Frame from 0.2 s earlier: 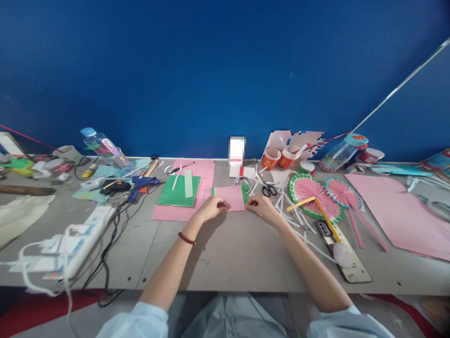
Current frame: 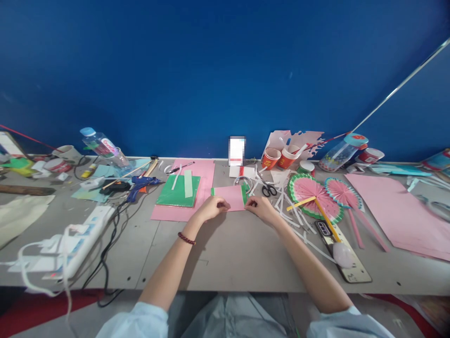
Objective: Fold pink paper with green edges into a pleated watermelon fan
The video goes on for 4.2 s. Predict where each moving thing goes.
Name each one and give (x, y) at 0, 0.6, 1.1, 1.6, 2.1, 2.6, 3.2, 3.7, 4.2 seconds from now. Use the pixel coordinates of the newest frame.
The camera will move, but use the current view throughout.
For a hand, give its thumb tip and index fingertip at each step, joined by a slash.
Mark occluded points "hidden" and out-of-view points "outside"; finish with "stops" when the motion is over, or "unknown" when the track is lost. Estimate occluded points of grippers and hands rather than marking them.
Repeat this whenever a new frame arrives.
left hand: (228, 208)/(229, 209) (228, 208)/(229, 209) (219, 207)/(223, 208) (215, 211)/(219, 213) (212, 210)/(216, 214) (212, 208)/(217, 212) (212, 209)/(216, 212) (212, 209)/(222, 210) (224, 225)/(227, 212)
right hand: (247, 207)/(247, 209) (246, 209)/(241, 212) (246, 213)/(244, 217) (247, 213)/(244, 216) (246, 213)/(244, 217) (246, 213)/(244, 216) (247, 212)/(243, 215) (246, 214)/(244, 216) (240, 223)/(234, 211)

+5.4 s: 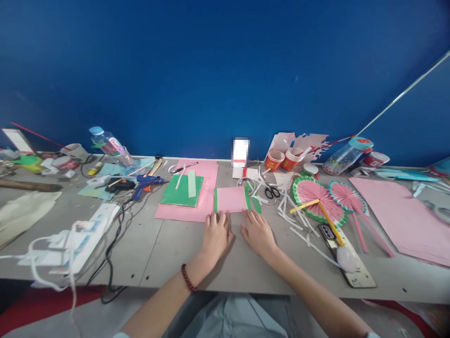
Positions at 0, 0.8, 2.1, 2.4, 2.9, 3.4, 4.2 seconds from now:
pink paper with green edges: (232, 199) (232, 199) (233, 213) (245, 217) (245, 223) (239, 217) (233, 200)
left hand: (227, 229)/(231, 212) (217, 212)/(222, 213) (231, 221)/(232, 215) (232, 222)/(234, 220) (230, 231)/(241, 224) (219, 219)/(228, 217) (220, 210)/(222, 214)
right hand: (243, 225)/(241, 212) (257, 209)/(251, 204) (252, 220)/(248, 221) (235, 244)/(229, 235) (259, 226)/(251, 222) (258, 218)/(252, 215) (252, 209)/(248, 211)

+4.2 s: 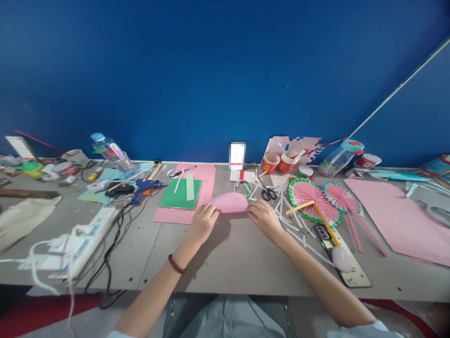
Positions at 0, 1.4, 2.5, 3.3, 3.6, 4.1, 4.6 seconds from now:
left hand: (218, 213)/(220, 216) (226, 217)/(227, 217) (228, 220)/(224, 221) (222, 220)/(227, 220) (220, 218)/(225, 221) stops
right hand: (249, 211)/(245, 213) (250, 215)/(248, 217) (249, 218)/(249, 219) stops

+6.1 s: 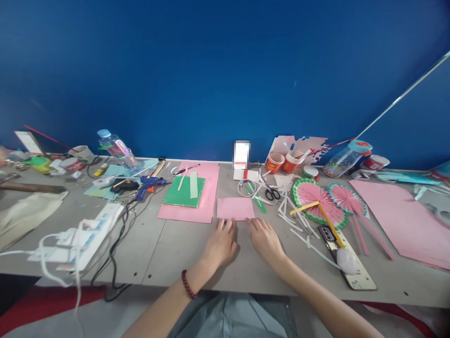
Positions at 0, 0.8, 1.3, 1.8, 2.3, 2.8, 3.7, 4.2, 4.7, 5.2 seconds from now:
left hand: (232, 240)/(236, 221) (233, 239)/(237, 220) (234, 241)/(237, 221) (234, 240)/(238, 222) (227, 219)/(229, 219) (229, 215)/(229, 212) (246, 229)/(245, 219) (228, 223)/(237, 217) (223, 219)/(232, 215) (222, 219)/(226, 221)
right hand: (253, 229)/(246, 220) (246, 236)/(241, 220) (245, 235)/(241, 222) (246, 236)/(240, 222) (248, 223)/(244, 221) (253, 217)/(250, 219) (249, 218)/(246, 218) (260, 219)/(259, 205) (260, 214)/(256, 216) (252, 215)/(250, 219)

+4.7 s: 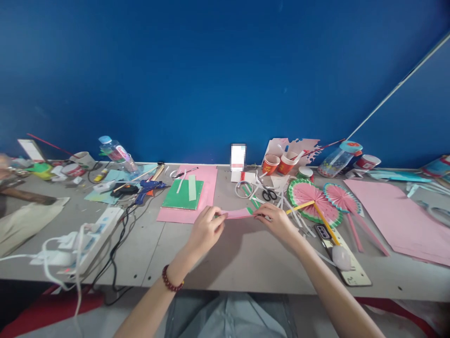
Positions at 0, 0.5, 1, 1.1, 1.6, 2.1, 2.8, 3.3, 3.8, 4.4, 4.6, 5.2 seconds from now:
left hand: (221, 219)/(230, 215) (221, 221)/(225, 222) (220, 217)/(224, 218) (221, 216)/(223, 217) (220, 214)/(223, 215) (220, 215)/(224, 215) (220, 216)/(222, 216) (221, 216)/(221, 220) (219, 216)/(222, 219) (214, 217)/(224, 216) (222, 222)/(228, 221) (230, 237)/(231, 218)
right hand: (257, 214)/(253, 216) (249, 216)/(248, 220) (250, 213)/(248, 216) (251, 212)/(249, 215) (251, 212)/(250, 216) (251, 214)/(250, 216) (251, 214)/(250, 217) (251, 214)/(250, 216) (252, 215)/(249, 216) (251, 215)/(250, 217) (252, 215)/(249, 215) (248, 223)/(243, 222)

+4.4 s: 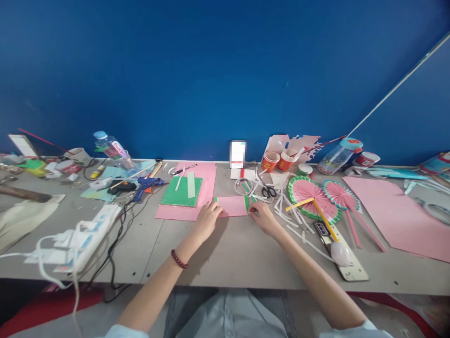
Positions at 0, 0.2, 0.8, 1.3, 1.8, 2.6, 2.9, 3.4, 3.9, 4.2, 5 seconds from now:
pink paper with green edges: (231, 206) (232, 206) (231, 207) (231, 207) (232, 206) (231, 206) (231, 206) (231, 205) (228, 217) (227, 212) (240, 214)
left hand: (213, 215)/(223, 213) (221, 219)/(227, 219) (229, 234)/(230, 216) (229, 235)/(232, 217) (231, 235)/(232, 216) (224, 228)/(227, 214) (218, 218)/(222, 217) (216, 213)/(219, 217) (213, 198)/(215, 197) (226, 211)/(228, 207) (226, 219)/(232, 217)
right hand: (250, 212)/(249, 214) (251, 212)/(248, 212) (247, 221)/(242, 219) (241, 229)/(238, 216) (240, 231)/(237, 216) (247, 226)/(241, 215) (248, 217)/(244, 215) (249, 213)/(244, 214) (250, 212)/(244, 213) (246, 215)/(243, 215) (256, 213)/(250, 205)

